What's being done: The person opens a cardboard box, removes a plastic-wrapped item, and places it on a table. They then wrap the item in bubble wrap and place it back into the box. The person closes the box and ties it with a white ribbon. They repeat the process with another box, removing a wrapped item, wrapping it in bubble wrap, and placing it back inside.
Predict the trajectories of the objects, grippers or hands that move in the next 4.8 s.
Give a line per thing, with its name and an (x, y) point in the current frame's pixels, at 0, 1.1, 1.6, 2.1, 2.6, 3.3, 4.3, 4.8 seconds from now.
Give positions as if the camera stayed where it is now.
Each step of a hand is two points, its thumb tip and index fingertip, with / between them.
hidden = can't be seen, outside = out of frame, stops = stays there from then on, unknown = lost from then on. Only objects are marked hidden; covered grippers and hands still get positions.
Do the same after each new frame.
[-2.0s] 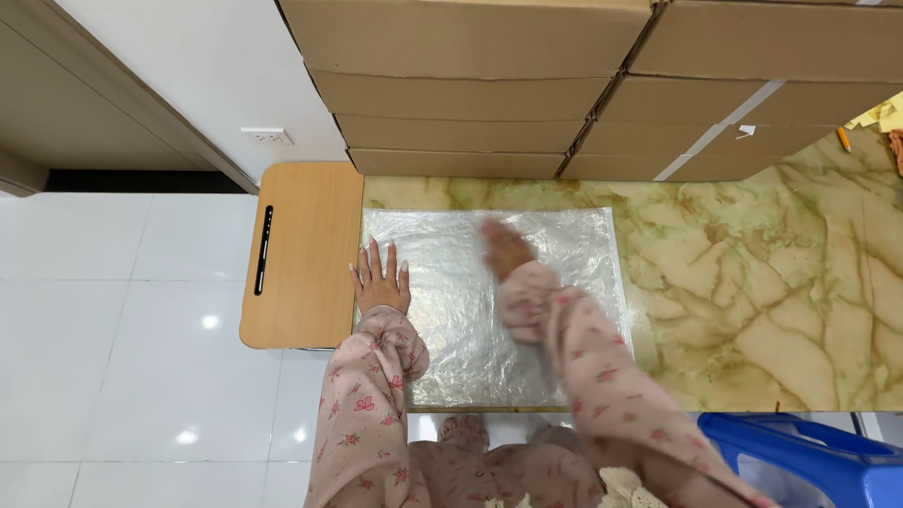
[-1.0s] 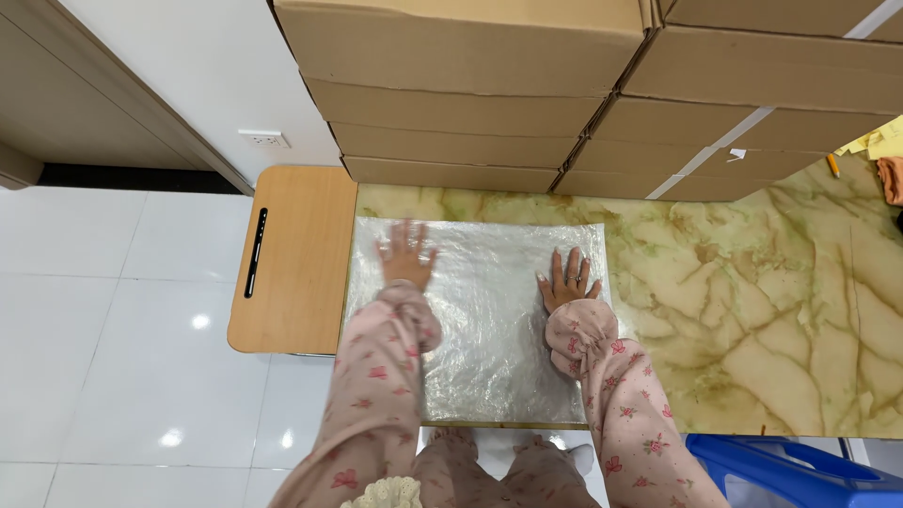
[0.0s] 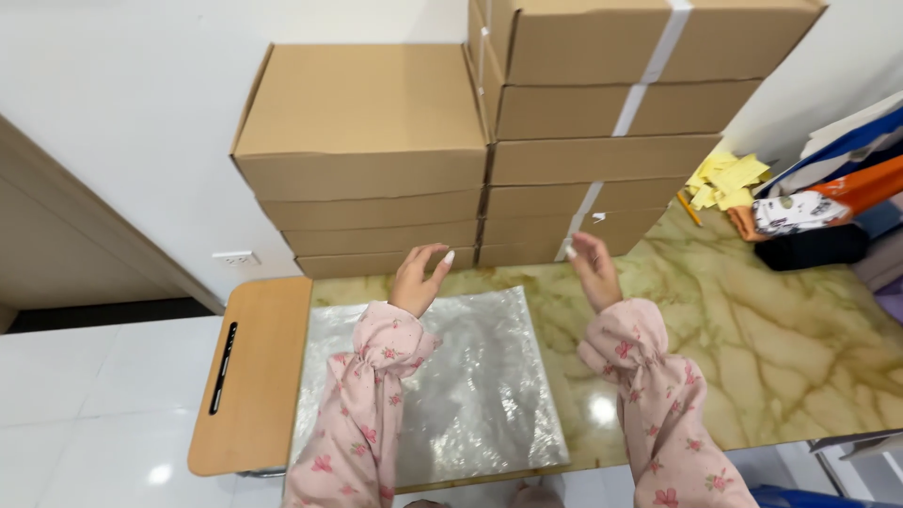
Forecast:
brown cardboard mailer box: (649, 35) (656, 11) (718, 39) (703, 49) (740, 159) (735, 344) (675, 331) (667, 313)
white ribbon: (669, 40) outside (687, 3) (696, 16) (728, 180) (727, 347) (660, 325) (660, 325)
yellow paper note: hidden outside (778, 2) (778, 24) (838, 198) (825, 357) (719, 325) (702, 303)
left hand: (451, 260)/(447, 248) (567, 168)/(566, 171) (689, 34)/(580, 122) (637, 118)/(562, 157) (581, 312)/(545, 285) (703, 386)/(664, 377) (616, 344)/(593, 338) (664, 299)/(658, 298)
right hand: (573, 252)/(579, 231) (653, 89)/(664, 78) (697, 146)/(700, 130) (842, 127)/(737, 157) (856, 290)/(795, 277) (893, 412)/(828, 405) (748, 344)/(744, 317) (727, 291)/(727, 290)

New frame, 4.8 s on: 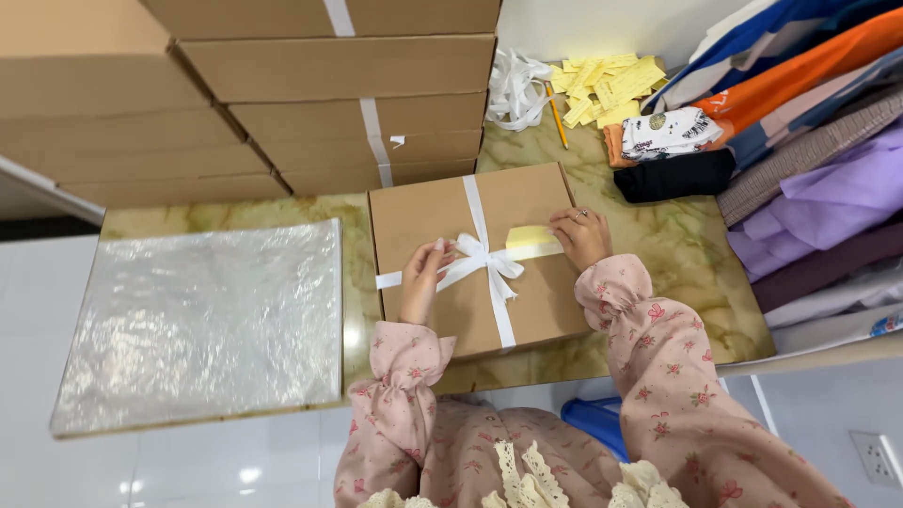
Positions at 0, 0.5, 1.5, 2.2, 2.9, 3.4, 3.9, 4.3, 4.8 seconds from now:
white ribbon: (487, 260) (487, 260) (487, 260) (489, 255) (490, 251) (491, 250) (491, 250) (493, 251) (485, 241)
yellow paper note: (532, 240) (598, 175) (613, 109) stops
left hand: (441, 243)/(447, 240) (464, 199)/(472, 201) (496, 179)/(501, 182) (472, 249)/(459, 247) (468, 262)/(466, 260) (446, 255)/(446, 251) (454, 254)/(428, 232) (495, 280)/(493, 264) (478, 269)/(472, 252)
right hand: (552, 228)/(551, 227) (607, 187)/(610, 184) (605, 114)/(611, 132) (520, 247)/(521, 243) (519, 254)/(524, 255) (581, 245)/(577, 245) (574, 247)/(575, 236) (509, 248)/(511, 234) (507, 217)/(506, 220)

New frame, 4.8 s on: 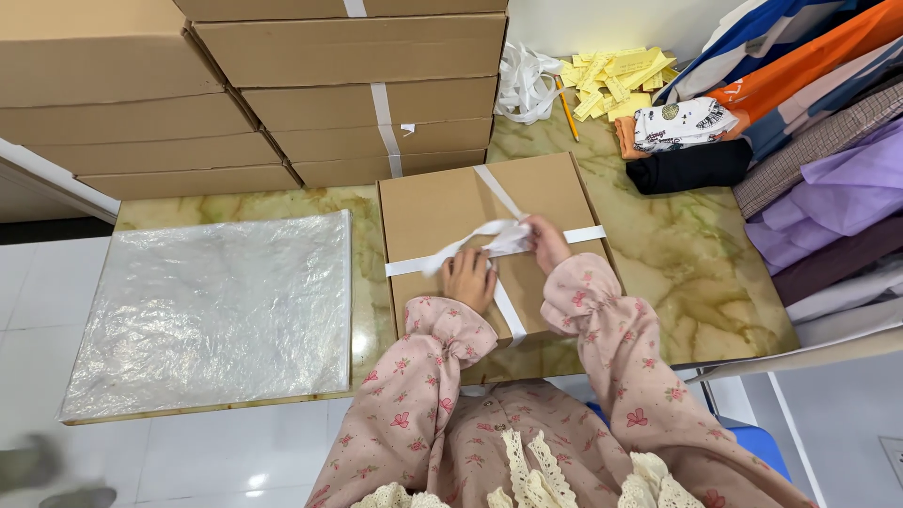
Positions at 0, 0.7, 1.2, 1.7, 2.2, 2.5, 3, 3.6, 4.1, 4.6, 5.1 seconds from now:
brown cardboard mailer box: (497, 247) (497, 247) (497, 247) (497, 247) (497, 247) (497, 247) (497, 247) (497, 247) (497, 247) (473, 235) (454, 233)
white ribbon: (499, 241) (493, 252) (492, 250) (496, 273) (497, 328) (486, 349) (508, 345) (484, 343) (514, 344) (513, 349) (565, 346)
left hand: (493, 269)/(487, 252) (440, 261)/(426, 253) (412, 246)/(408, 253) (392, 263)/(375, 280) (387, 321)/(380, 342) (408, 340)/(395, 356) (524, 341)/(528, 350) (472, 327)/(458, 329) (485, 315)/(504, 321) (457, 299)/(446, 315) (421, 289)/(410, 319)
right hand: (522, 216)/(522, 220) (545, 244)/(552, 225) (577, 220)/(593, 235) (612, 236)/(629, 256) (615, 289)/(616, 285) (593, 317)/(593, 314) (515, 335)/(508, 335) (509, 328)/(523, 325) (488, 334)/(506, 334) (495, 331)/(512, 327) (576, 324)/(588, 331)

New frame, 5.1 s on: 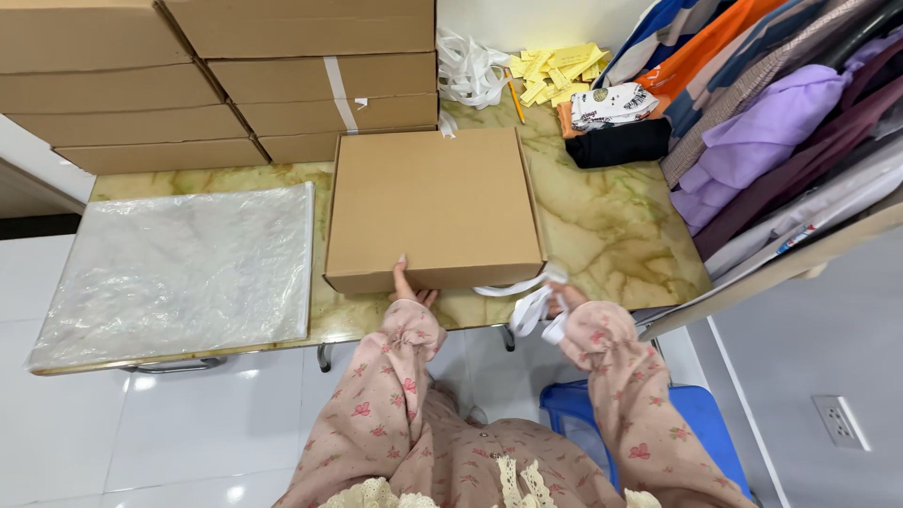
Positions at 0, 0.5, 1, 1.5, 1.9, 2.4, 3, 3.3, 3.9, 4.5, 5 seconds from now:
brown cardboard mailer box: (433, 209) (413, 214) (425, 201) (427, 207) (418, 210) stops
white ribbon: (536, 305) (693, 229) (582, 234) (567, 235) (554, 243) (573, 202) (551, 117) (508, 74) (476, 42) (475, 29) hidden
left hand: (401, 257)/(392, 293) (382, 263)/(380, 297) (389, 249)/(402, 283) (412, 256)/(423, 278) (410, 223)/(415, 231) (533, 185)/(530, 150) (538, 124)/(537, 132) (510, 78)/(500, 87) (490, 59)/(454, 55) (447, 75)/(434, 74) (319, 206)/(309, 208)
right hand: (548, 288)/(558, 294) (681, 231)/(711, 232) (602, 243)/(604, 232) (563, 236)/(564, 224) (556, 247)/(551, 240) (575, 177)/(589, 169) (567, 132)/(574, 108) (569, 91)/(570, 83) (560, 101)/(556, 101) (567, 101)/(566, 96) (520, 208)/(527, 204)

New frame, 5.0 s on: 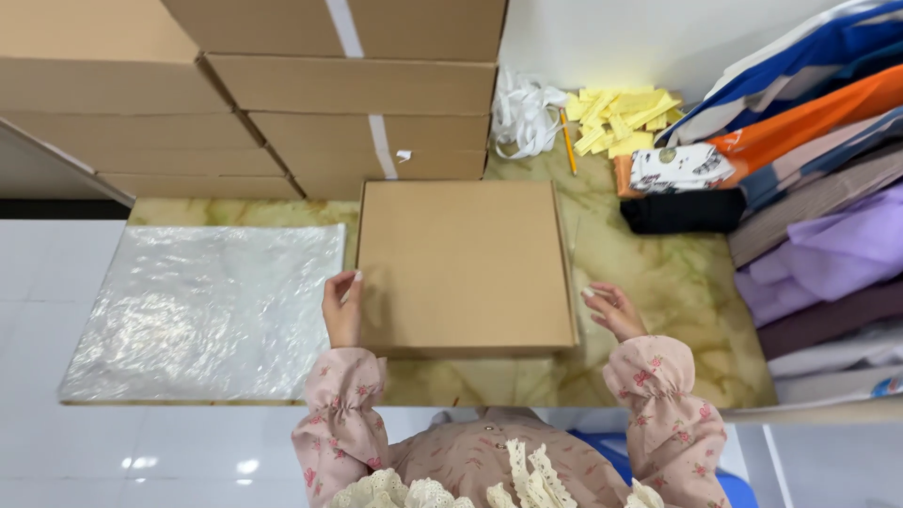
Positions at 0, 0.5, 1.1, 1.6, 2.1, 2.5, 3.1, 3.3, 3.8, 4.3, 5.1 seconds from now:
brown cardboard mailer box: (463, 267) (468, 266) (477, 309) (483, 311) (499, 356) (500, 341) (492, 285) stops
left hand: (363, 276)/(352, 274) (358, 311)/(358, 330) (370, 391)/(356, 406) (378, 429)/(374, 443) (341, 456)/(347, 468) (261, 399)/(317, 381) (290, 188)/(318, 190) (309, 190)/(334, 194) (339, 381)/(375, 369) (420, 400)/(406, 395) (435, 380)/(420, 380)
right hand: (586, 293)/(593, 284) (571, 308)/(578, 323) (592, 374)/(600, 385) (597, 425)/(617, 432) (676, 419)/(686, 450) (760, 370)/(753, 354) (696, 241)/(713, 227) (670, 257)/(685, 242) (630, 357)/(634, 386) (557, 406)/(571, 403) (553, 397)/(571, 390)

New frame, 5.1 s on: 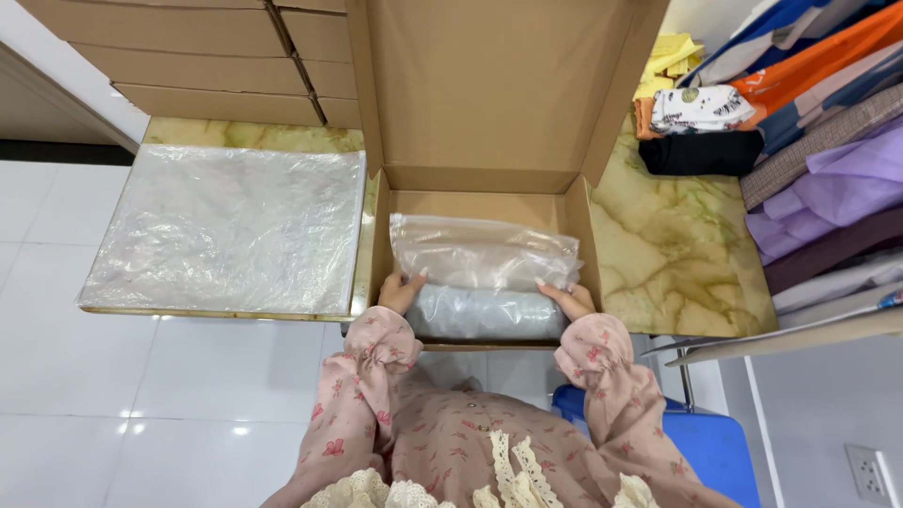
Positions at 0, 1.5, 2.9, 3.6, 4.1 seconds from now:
brown cardboard mailer box: (487, 195) (487, 195) (491, 244) (496, 236) (482, 233)
rolled gray cloth in clear plastic bag: (484, 292) (261, 219) stops
left hand: (427, 272)/(413, 278) (293, 165)/(297, 163) (380, 208)/(371, 201) (371, 249)/(352, 225) (384, 285)/(364, 286)
right hand: (533, 281)/(549, 284) (371, 189)/(388, 174) (643, 208)/(621, 197) (634, 269)/(645, 242) (583, 290)/(576, 293)

